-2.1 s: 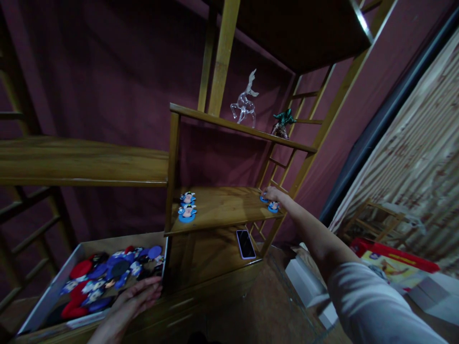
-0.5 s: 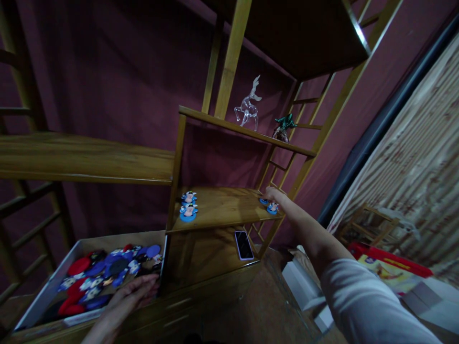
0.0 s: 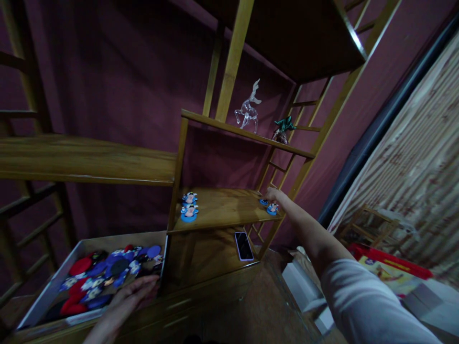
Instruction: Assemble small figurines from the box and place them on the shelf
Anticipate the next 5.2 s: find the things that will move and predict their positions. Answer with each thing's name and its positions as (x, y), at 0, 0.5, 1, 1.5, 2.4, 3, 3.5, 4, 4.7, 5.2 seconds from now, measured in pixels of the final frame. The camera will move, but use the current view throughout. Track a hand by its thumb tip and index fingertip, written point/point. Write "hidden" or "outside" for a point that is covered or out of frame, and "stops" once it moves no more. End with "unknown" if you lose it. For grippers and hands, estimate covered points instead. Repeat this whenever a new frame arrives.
left hand: (157, 283)/(158, 278) (158, 281)/(159, 278) (159, 280)/(162, 279) (159, 283)/(159, 283) (74, 285)/(72, 278) (47, 286)/(44, 279) (37, 289)/(35, 281) (35, 291)/(33, 283) (21, 296)/(19, 287) (14, 297)/(13, 287)

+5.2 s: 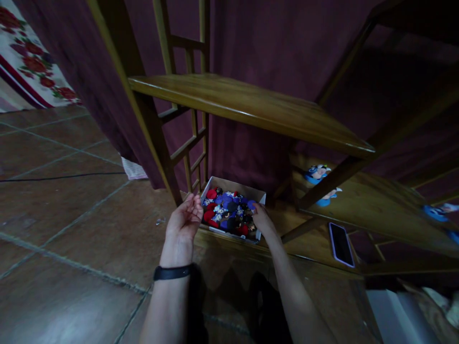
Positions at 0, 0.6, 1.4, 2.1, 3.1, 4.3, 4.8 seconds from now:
round purple figurine base: (252, 204) (249, 205) (235, 210) (204, 198) (230, 208) (233, 213) (234, 219)
small white and purple figurine: hidden hidden hidden (220, 204) (249, 210) (248, 215) (245, 218)
left hand: (193, 202)/(192, 195) (193, 202)/(192, 195) (239, 211)/(235, 209) (202, 201)/(201, 198) (241, 208)/(240, 209) (241, 212)/(240, 214) (242, 214)/(238, 219)
right hand: (256, 211)/(251, 204) (252, 209)/(247, 203) (243, 210)/(240, 206) (220, 210)/(219, 206) (250, 213)/(250, 206) (250, 218)/(246, 210) (250, 221)/(244, 214)

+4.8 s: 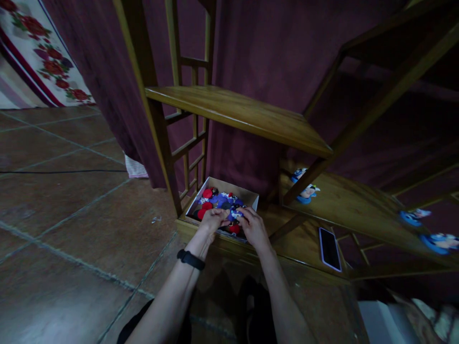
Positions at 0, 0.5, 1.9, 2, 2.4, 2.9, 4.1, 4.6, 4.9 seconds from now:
round purple figurine base: (225, 215) (229, 213) (228, 218) (228, 217) (230, 218) (230, 218) (229, 216) (233, 219) (238, 239)
small white and purple figurine: (236, 214) (232, 206) (231, 212) (232, 213) (234, 213) (234, 212) (231, 207) (234, 209) (238, 227)
left hand: (232, 210)/(230, 215) (228, 208)/(227, 211) (227, 213)/(227, 213) (228, 213)/(227, 212) (228, 212)/(227, 212) (229, 212)/(228, 214) (228, 210)/(228, 208) (229, 213)/(229, 212) (234, 232)/(234, 232)
right hand: (240, 217)/(235, 210) (236, 214)/(236, 205) (233, 217)/(233, 211) (234, 217)/(233, 211) (236, 216)/(232, 210) (235, 217)/(233, 213) (236, 212)/(235, 208) (238, 213)/(236, 212) (247, 241)/(242, 232)

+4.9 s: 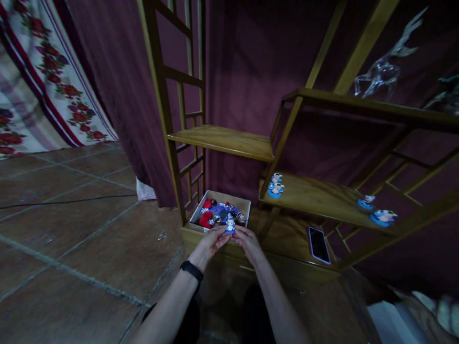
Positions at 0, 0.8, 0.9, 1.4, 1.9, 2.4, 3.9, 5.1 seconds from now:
round purple figurine base: (230, 232) (233, 278) (231, 275) (237, 275) (230, 279) (231, 277) (237, 270) (234, 270)
small white and purple figurine: (230, 223) (233, 267) (231, 264) (237, 264) (231, 267) (232, 265) (236, 263) (237, 262)
left hand: (227, 228)/(227, 228) (230, 271)/(231, 268) (228, 270)/(229, 267) (233, 269)/(233, 266) (230, 273)/(229, 270) (231, 272)/(230, 270) (233, 275)/(231, 263) (240, 281)/(235, 265)
right hand: (237, 231)/(234, 227) (237, 272)/(236, 269) (234, 270)/(234, 267) (240, 271)/(240, 267) (234, 274)/(235, 271) (236, 273)/(235, 269) (240, 275)/(240, 263) (239, 270)/(238, 264)

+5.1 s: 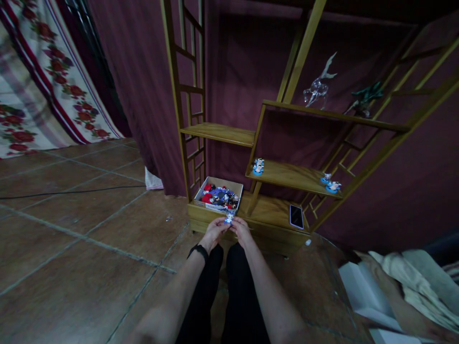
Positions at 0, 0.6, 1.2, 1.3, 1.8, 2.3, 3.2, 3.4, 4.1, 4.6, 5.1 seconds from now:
left hand: (231, 226)/(228, 220) (230, 226)/(227, 220) (230, 225)/(226, 222) (230, 226)/(226, 222) (228, 225)/(226, 219) (227, 224)/(224, 219) (228, 221)/(226, 219) (226, 218)/(224, 219) (226, 219)/(225, 214) (228, 219)/(226, 214) (224, 215)/(224, 217)

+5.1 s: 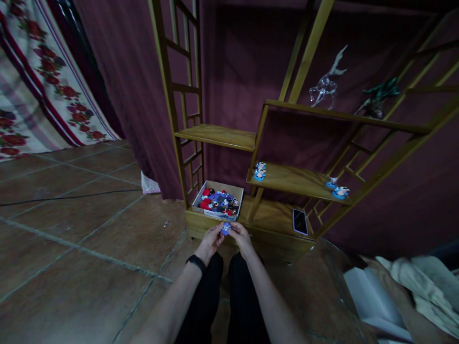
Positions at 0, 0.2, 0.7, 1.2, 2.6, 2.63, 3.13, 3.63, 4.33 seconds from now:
round purple figurine base: (225, 231) (225, 232) (230, 232) (265, 203) (273, 171) stops
small white and purple figurine: (227, 226) (228, 227) (233, 226) (271, 198) (276, 167) stops
right hand: (229, 231)/(229, 225) (227, 231)/(228, 224) (231, 227)/(232, 224) (268, 202)/(269, 198) (273, 169)/(274, 166) (273, 169)/(274, 166) (271, 173)/(274, 166) stops

